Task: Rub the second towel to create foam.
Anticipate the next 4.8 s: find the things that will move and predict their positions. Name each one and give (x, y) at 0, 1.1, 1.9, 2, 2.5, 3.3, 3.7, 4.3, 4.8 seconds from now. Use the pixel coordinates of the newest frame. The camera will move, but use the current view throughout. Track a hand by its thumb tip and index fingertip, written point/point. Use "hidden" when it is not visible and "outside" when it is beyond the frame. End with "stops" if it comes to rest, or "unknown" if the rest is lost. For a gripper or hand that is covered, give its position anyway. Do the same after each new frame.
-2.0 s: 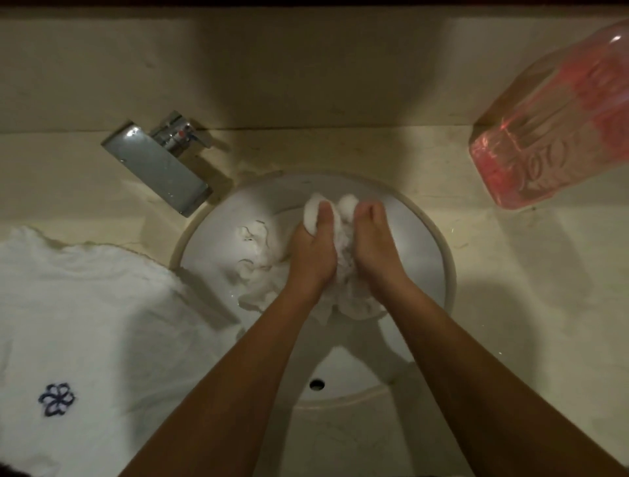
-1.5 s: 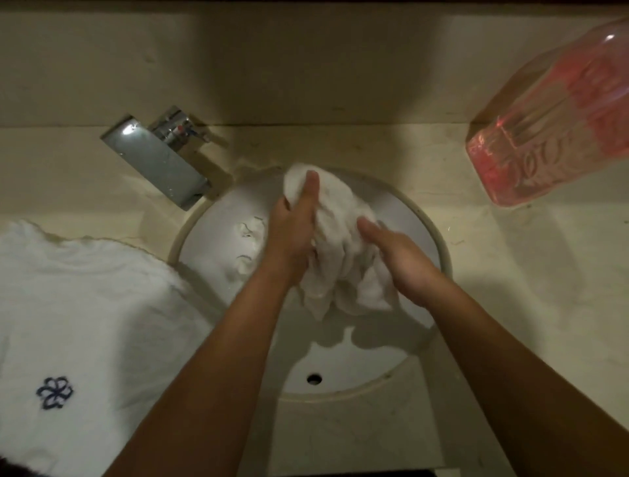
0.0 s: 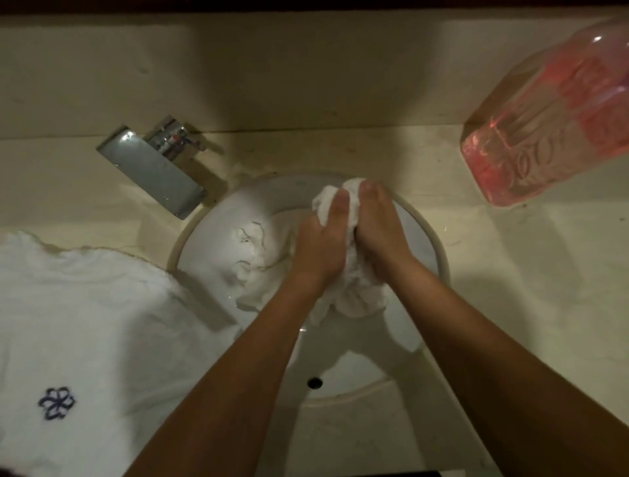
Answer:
wet white towel: (350, 254) (368, 224) (362, 258) (342, 254) (346, 240) (371, 224) (341, 245) (348, 240) (354, 256)
left hand: (336, 186)/(349, 205) (319, 161)/(365, 199) (334, 165)/(368, 201) (303, 155)/(340, 187) (308, 155)/(330, 191) (321, 140)/(377, 189) (296, 132)/(293, 191) (309, 151)/(332, 178) (325, 156)/(359, 190)
right hand: (364, 182)/(347, 190) (394, 200)/(387, 173) (380, 169)/(364, 175) (361, 196)/(347, 196) (374, 186)/(377, 179) (413, 135)/(349, 167) (379, 195)/(369, 198) (356, 167)/(343, 176) (373, 156)/(350, 165)

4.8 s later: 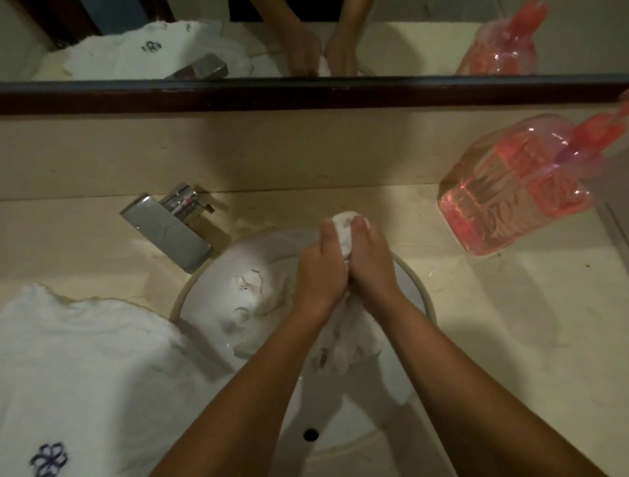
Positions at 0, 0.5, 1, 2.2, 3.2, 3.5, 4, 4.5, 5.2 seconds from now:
wet white towel: (346, 305) (325, 298) (324, 292) (338, 310) (320, 287) (333, 278) (322, 280) (325, 288) (328, 289)
left hand: (318, 216)/(348, 245) (292, 209)/(326, 240) (291, 202)/(320, 236) (314, 230)/(334, 251) (269, 218)/(318, 233) (311, 244)/(297, 236) (279, 224)/(298, 240) (295, 222)/(314, 236) (306, 228)/(324, 247)
right hand: (359, 216)/(340, 222) (340, 234)/(319, 242) (336, 283)/(332, 274) (353, 226)/(340, 239) (339, 266)/(324, 264) (338, 252)/(324, 244) (349, 223)/(322, 237) (332, 225)/(322, 234) (345, 230)/(332, 236)

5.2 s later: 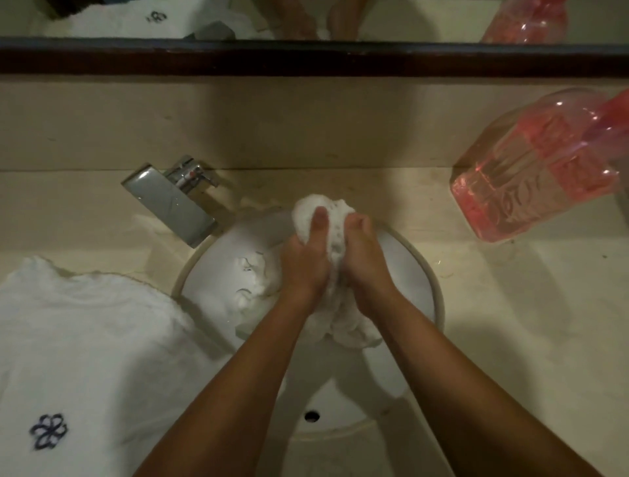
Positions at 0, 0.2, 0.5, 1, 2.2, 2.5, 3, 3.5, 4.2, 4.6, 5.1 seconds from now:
wet white towel: (335, 270) (320, 272) (325, 276) (313, 277) (305, 299) (314, 308) (322, 303) (327, 314) (306, 304) (327, 304) (295, 310)
left hand: (315, 206)/(333, 227) (297, 204)/(316, 228) (290, 212)/(309, 233) (297, 223)/(298, 230) (276, 245)/(288, 230) (291, 252)/(303, 241) (307, 254)/(326, 252) (286, 245)/(310, 270) (247, 229)/(275, 234) (312, 277)/(316, 240) (266, 251)/(293, 245)
right hand: (355, 209)/(341, 216) (337, 224)/(323, 223) (354, 218)/(324, 229) (329, 229)/(318, 231) (319, 268)/(303, 256) (333, 270)/(323, 246) (343, 244)/(328, 233) (341, 258)/(332, 249) (300, 280)/(302, 255) (349, 249)/(343, 235) (305, 271)/(300, 257)

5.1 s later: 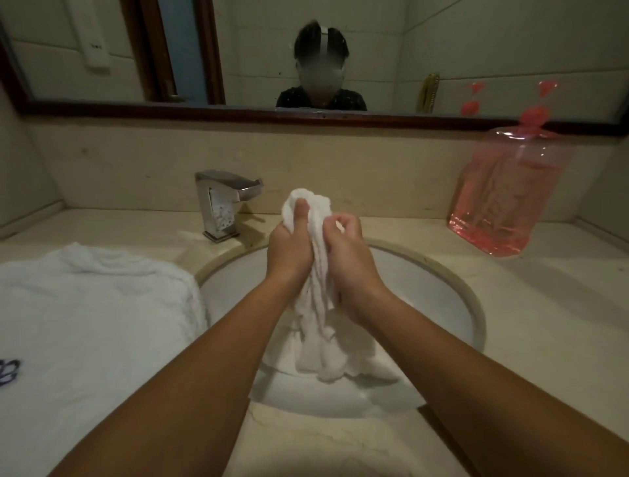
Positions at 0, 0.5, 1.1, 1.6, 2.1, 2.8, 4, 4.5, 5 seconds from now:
wet white towel: (316, 290) (333, 288) (331, 284) (340, 281) (345, 289) (322, 294) (349, 287) (335, 289) (342, 294)
left hand: (299, 196)/(318, 225) (310, 195)/(333, 228) (305, 195)/(335, 223) (294, 182)/(333, 219) (322, 209)/(357, 248) (313, 195)/(311, 218) (287, 187)/(328, 220) (292, 187)/(316, 226) (331, 202)/(347, 229)
right hand: (330, 217)/(325, 219) (342, 207)/(338, 213) (333, 222)/(337, 231) (371, 209)/(346, 229) (392, 210)/(374, 225) (350, 213)/(335, 223) (356, 209)/(331, 217) (355, 213)/(352, 210) (367, 204)/(348, 212)

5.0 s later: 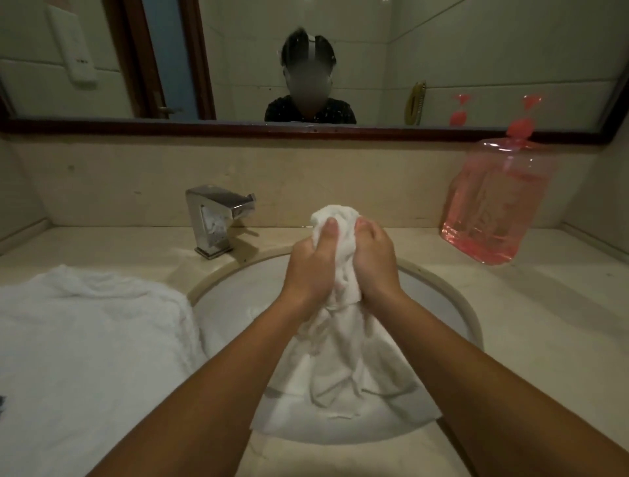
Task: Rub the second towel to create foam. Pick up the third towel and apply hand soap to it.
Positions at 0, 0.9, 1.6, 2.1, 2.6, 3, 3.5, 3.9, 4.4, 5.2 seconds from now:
wet white towel: (339, 310) (347, 316) (345, 313) (330, 326) (325, 316) (334, 321) (337, 332) (332, 330) (339, 335) (317, 353)
white towel with purple flower: (86, 364) (86, 364) (86, 364) (86, 364) (86, 364) (86, 364) (86, 364) (86, 364) (86, 364) (88, 426)
left hand: (325, 218)/(343, 244) (311, 232)/(316, 258) (317, 227)/(314, 267) (316, 216)/(339, 250) (278, 221)/(310, 246) (290, 216)/(325, 241) (317, 226)/(327, 237) (327, 237)/(337, 243) (312, 256)/(312, 289) (95, 266)/(100, 290)
right hand: (362, 218)/(343, 227) (363, 250)/(350, 265) (376, 225)/(356, 240) (348, 233)/(330, 239) (353, 230)/(345, 242) (347, 237)/(328, 250) (348, 229)/(336, 238) (339, 242)/(322, 250) (352, 258)/(346, 255) (109, 292)/(149, 273)

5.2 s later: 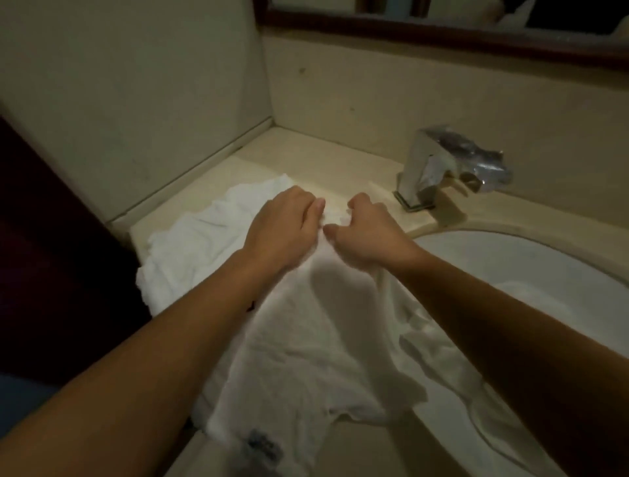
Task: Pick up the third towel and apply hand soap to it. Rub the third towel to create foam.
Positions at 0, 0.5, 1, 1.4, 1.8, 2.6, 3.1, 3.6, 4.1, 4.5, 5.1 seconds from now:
white towel with purple flower: (290, 325) (288, 300) (502, 260) outside outside outside outside outside outside outside (604, 340)
left hand: (316, 197)/(312, 216) (308, 172)/(317, 201) (599, 51)/(536, 145) outside outside outside outside outside outside outside (611, 230)/(586, 255)
right hand: (320, 222)/(348, 207) (304, 196)/(311, 199) (560, 231)/(513, 231) outside unknown

